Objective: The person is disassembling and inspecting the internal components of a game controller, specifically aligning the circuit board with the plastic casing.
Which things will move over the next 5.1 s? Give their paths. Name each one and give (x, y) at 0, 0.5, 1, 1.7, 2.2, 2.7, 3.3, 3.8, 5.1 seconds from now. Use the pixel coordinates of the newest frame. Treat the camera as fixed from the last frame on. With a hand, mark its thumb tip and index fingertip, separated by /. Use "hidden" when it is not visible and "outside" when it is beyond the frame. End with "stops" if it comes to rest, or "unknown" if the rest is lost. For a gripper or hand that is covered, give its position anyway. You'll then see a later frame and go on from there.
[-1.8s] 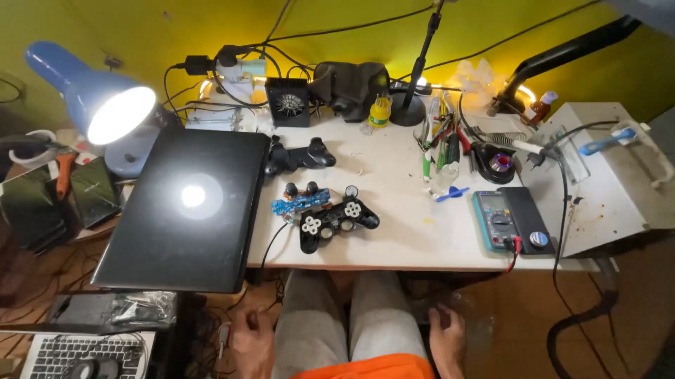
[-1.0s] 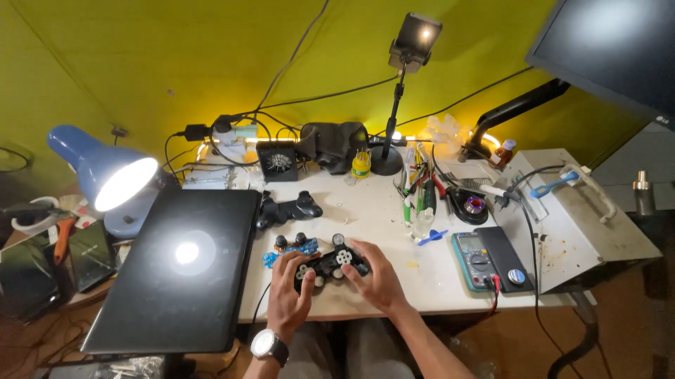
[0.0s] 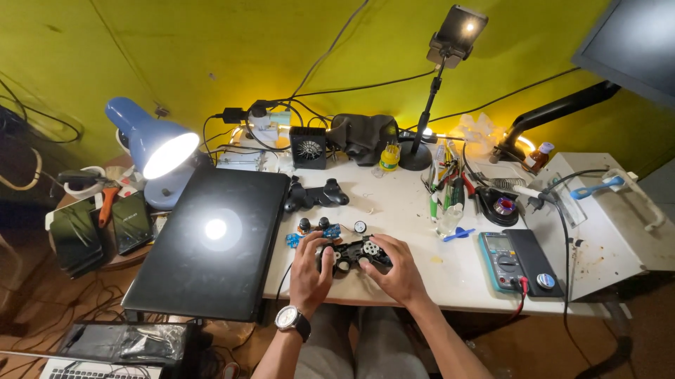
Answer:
controller circuit board assembly with thumbsticks and cable: (314, 234) (314, 234) (314, 234) (318, 235) (329, 233) (324, 226) (323, 234) (333, 237) (338, 237)
left hand: (329, 249)/(327, 242) (337, 255)/(335, 252) (357, 268)/(344, 258) (315, 241)/(311, 231) (326, 225)/(322, 220) (325, 212)/(319, 206) (322, 220)/(322, 214) (334, 243)/(330, 233) (335, 249)/(328, 221)
right hand: (363, 263)/(371, 239) (372, 262)/(379, 244) (377, 259)/(380, 250) (367, 247)/(363, 235) (358, 231)/(352, 221) (365, 230)/(362, 213) (358, 227)/(354, 219) (369, 228)/(367, 220) (367, 231)/(361, 228)

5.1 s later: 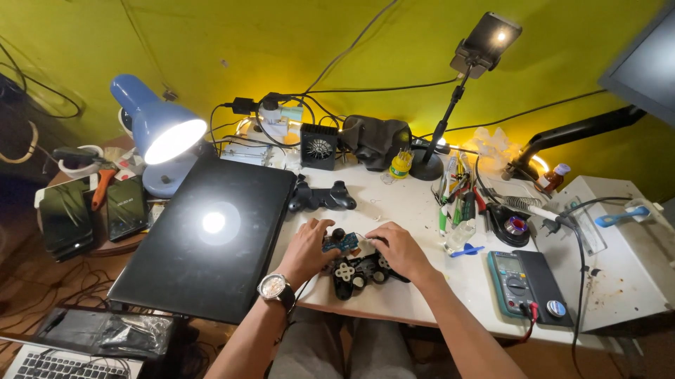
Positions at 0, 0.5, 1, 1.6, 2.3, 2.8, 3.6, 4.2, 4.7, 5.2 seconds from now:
black controller shell with white button pads: (364, 270) (364, 270) (364, 270) (364, 270) (373, 258) (381, 262) stops
controller circuit board assembly with thumbsticks and cable: (342, 242) (328, 228) (360, 235) (500, 249) (399, 226) (393, 233) (377, 229) (397, 233) (390, 237) (398, 239)
left hand: (338, 254)/(333, 225) (331, 243)/(326, 209) (366, 234)/(362, 199) (389, 242)/(388, 228) (356, 253)/(339, 235) (383, 240)/(379, 226) (370, 223)/(375, 215) (376, 226)/(372, 218) (377, 229)/(382, 220) (383, 230)/(394, 218)
right hand: (373, 239)/(367, 236) (360, 231)/(351, 221) (373, 249)/(372, 229) (501, 230)/(498, 206) (394, 229)/(392, 215) (389, 219)/(378, 211) (390, 226)/(382, 218) (400, 224)/(383, 216) (395, 239)/(386, 224) (393, 242)/(401, 223)

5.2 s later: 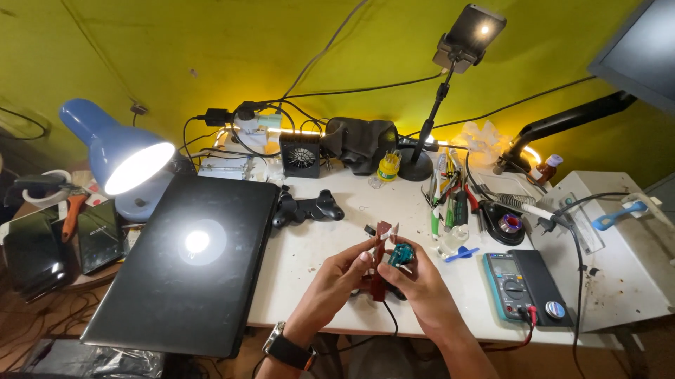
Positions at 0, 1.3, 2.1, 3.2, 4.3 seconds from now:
controller circuit board assembly with thumbsticks and cable: (388, 259) (398, 262) (383, 267) (365, 267) (361, 277)
left hand: (370, 254)/(382, 236) (367, 287)/(367, 259) (381, 254)/(384, 231) (350, 271)/(344, 251) (339, 273)/(340, 252)
right hand: (382, 263)/(390, 238) (392, 264)/(402, 233) (378, 272)/(382, 244) (367, 271)/(378, 259) (365, 282)/(368, 270)

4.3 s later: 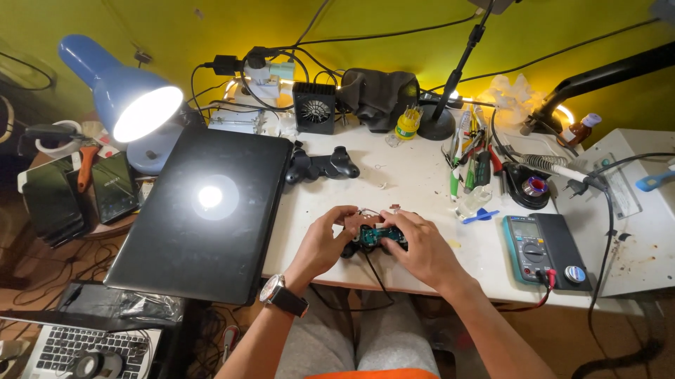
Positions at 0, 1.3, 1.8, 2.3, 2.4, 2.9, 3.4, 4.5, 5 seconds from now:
controller circuit board assembly with thumbsticks and cable: (377, 235) (391, 217) (365, 229) (367, 234) (367, 234) (369, 237) (378, 235) stops
left hand: (355, 229)/(356, 209) (329, 235)/(335, 224) (325, 179)/(340, 171) (344, 182)/(351, 181) (343, 186)/(348, 182) (353, 252)/(337, 229) (347, 228)/(351, 231) (375, 250)/(355, 219) (370, 253)/(364, 236)
right hand: (381, 240)/(384, 228) (405, 227)/(396, 209) (378, 238)/(369, 222) (373, 244)/(375, 229) (374, 244)/(379, 230) (374, 255)/(378, 231) (415, 237)/(414, 228) (412, 228)/(400, 223) (403, 227)/(397, 242)

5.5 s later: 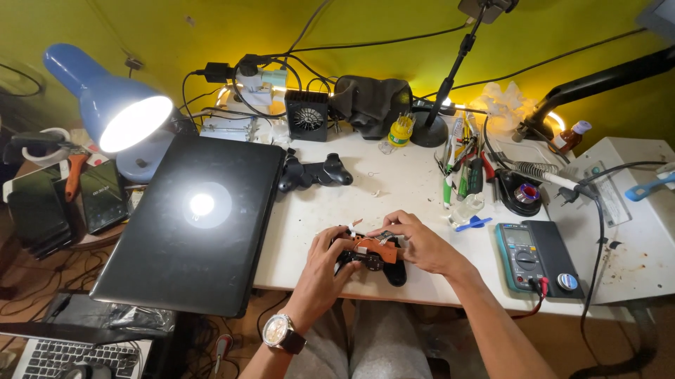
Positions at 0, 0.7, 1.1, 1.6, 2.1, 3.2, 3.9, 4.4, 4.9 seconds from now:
black controller shell with white button pads: (372, 260) (372, 260) (372, 260) (372, 260) (372, 260) (372, 260) (357, 232) stops
controller circuit board assembly with thumbsticks and cable: (370, 249) (365, 241) (367, 244) (367, 246) (363, 244) (357, 244) (357, 229) stops
left hand: (360, 264)/(356, 248) (353, 257)/(349, 242) (352, 257)/(350, 240) (356, 256)/(352, 240) (356, 256)/(349, 242) (355, 264)/(322, 233) (352, 241)/(324, 216) (325, 222)/(331, 216) (323, 223)/(330, 216)
right hand: (385, 249)/(368, 236) (394, 233)/(391, 226) (402, 247)/(406, 243) (398, 262)/(397, 254) (386, 252)/(385, 244) (395, 238)/(404, 232) (390, 232)/(380, 225) (395, 231)/(388, 231) (394, 229)/(387, 231)

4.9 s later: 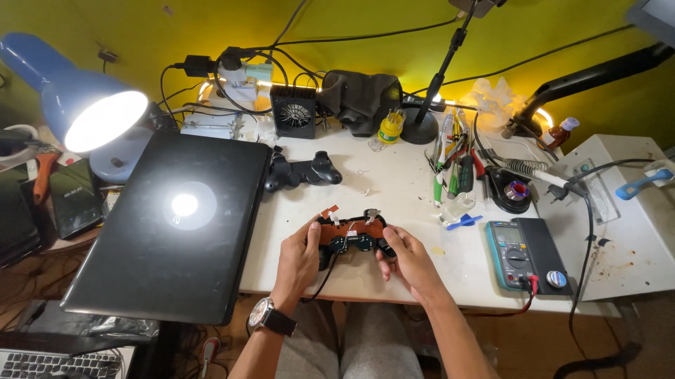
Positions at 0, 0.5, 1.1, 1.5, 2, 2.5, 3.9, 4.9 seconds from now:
left hand: (313, 224)/(320, 216) (320, 230)/(319, 215) (323, 240)/(319, 222) (326, 241)/(325, 223) (322, 241)/(321, 225) (330, 238)/(328, 219) (324, 222)/(322, 200) (331, 224)/(329, 217)
right hand: (385, 228)/(378, 230) (379, 234)/(375, 234) (377, 237)/(376, 232) (377, 240)/(378, 230) (376, 240)/(377, 230) (378, 244)/(381, 231) (371, 224)/(372, 216) (369, 229)/(368, 221)

